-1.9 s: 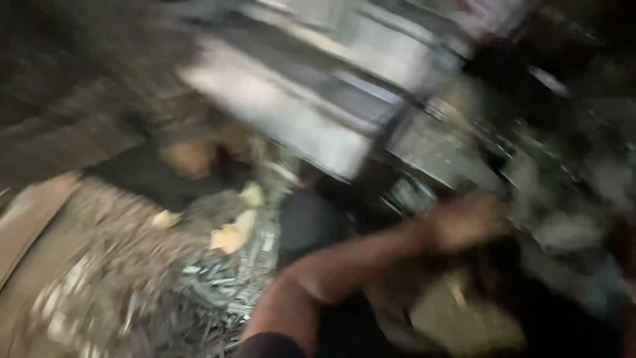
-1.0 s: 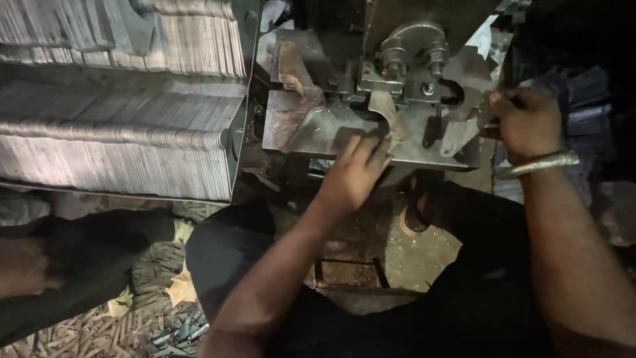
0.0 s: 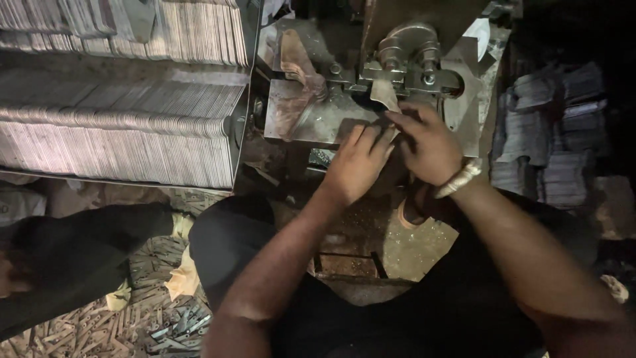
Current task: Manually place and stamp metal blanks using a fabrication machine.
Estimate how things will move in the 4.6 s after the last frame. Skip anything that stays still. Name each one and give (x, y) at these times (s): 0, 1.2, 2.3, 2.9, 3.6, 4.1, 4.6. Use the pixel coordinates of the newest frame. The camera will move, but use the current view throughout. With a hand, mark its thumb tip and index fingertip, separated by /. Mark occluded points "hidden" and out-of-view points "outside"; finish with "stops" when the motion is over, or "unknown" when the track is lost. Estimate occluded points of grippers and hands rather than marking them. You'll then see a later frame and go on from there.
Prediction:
notched flat metal blank: (391, 107) (391, 117) (454, 81) (454, 81) hidden hidden hidden
notched flat metal blank: (307, 82) (312, 73) (399, 105) (377, 145) (409, 150) (425, 153) (486, 105)
notched flat metal blank: hidden hidden (299, 73) (299, 73) (359, 102) (404, 124) (403, 118)
left hand: (390, 151)/(390, 129) (313, 108)/(309, 84) (395, 150)/(400, 122) (378, 150)/(365, 120) (335, 118)/(335, 102) (385, 176)/(399, 152) (402, 165)/(404, 136)
right hand: (404, 142)/(390, 113) (399, 105)/(388, 115) (482, 80)/(492, 67) (394, 143)/(383, 123) unknown

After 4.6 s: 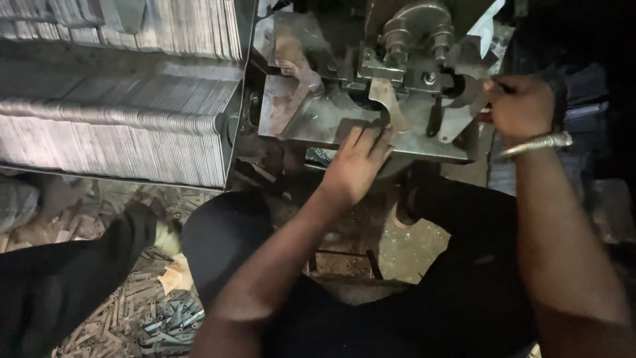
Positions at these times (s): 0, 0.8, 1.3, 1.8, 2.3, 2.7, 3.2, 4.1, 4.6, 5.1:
notched flat metal blank: (474, 97) (465, 88) (465, 88) hidden hidden hidden hidden hidden hidden hidden
notched flat metal blank: (390, 107) (389, 106) (386, 118) (427, 115) (460, 112) (470, 98) (471, 94) (471, 94) (471, 94) hidden
notched flat metal blank: (301, 76) (301, 76) (290, 73) (343, 93) (394, 112) (394, 113) (395, 109) (389, 124) (387, 121) (460, 118)
notched flat metal blank: hidden hidden hidden hidden hidden (310, 80) (310, 80) (305, 73) (308, 73) (392, 112)
left hand: (387, 155)/(389, 126) (392, 155)/(388, 130) (295, 120)/(297, 110) (324, 111)/(328, 92) (380, 153)/(382, 138) (390, 155)/(391, 130) (391, 152)/(393, 126) (311, 112)/(302, 85) (305, 110)/(304, 85) (381, 160)/(388, 138)
right hand: (485, 82)/(489, 79) (400, 147)/(386, 114) (403, 136)/(392, 112) unknown

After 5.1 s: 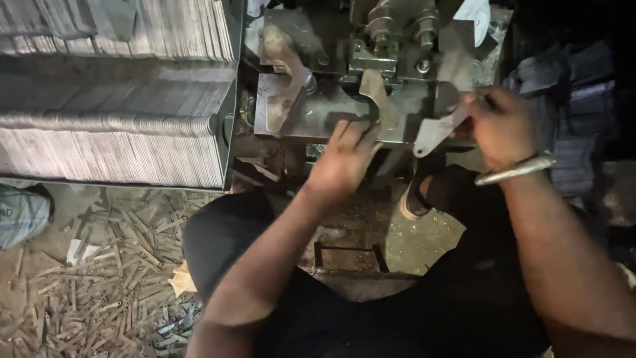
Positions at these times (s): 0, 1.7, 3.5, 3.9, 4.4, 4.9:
notched flat metal blank: (383, 104) (397, 136) hidden hidden hidden hidden
notched flat metal blank: (292, 76) (337, 43) hidden hidden hidden hidden
notched flat metal blank: hidden hidden (294, 77) (295, 77) (296, 77) (380, 106)
left hand: (374, 154)/(380, 131) (321, 108)/(314, 95) (395, 144)/(392, 121) (330, 107)/(311, 78) (304, 108)/(294, 80) (372, 148)/(376, 128)
right hand: (464, 99)/(459, 99) (416, 117)/(415, 99) unknown

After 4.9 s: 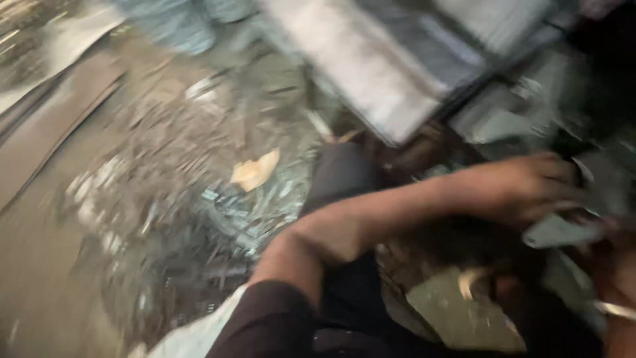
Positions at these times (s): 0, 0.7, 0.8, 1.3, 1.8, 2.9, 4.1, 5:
notched flat metal blank: (591, 174) (591, 183) (597, 182) (603, 177) (565, 191) outside outside outside
notched flat metal blank: (527, 111) (527, 111) (527, 111) (527, 111) (530, 103) (606, 186) (552, 201) (553, 184)
notched flat metal blank: hidden hidden hidden hidden hidden (554, 107) (554, 107) (583, 163)
left hand: (549, 202)/(570, 189) (553, 216)/(578, 195) (552, 215)/(578, 194) (558, 221)/(577, 202) (507, 132)/(520, 104) (568, 220)/(595, 200) (557, 165)/(579, 146) (540, 181)/(563, 167)

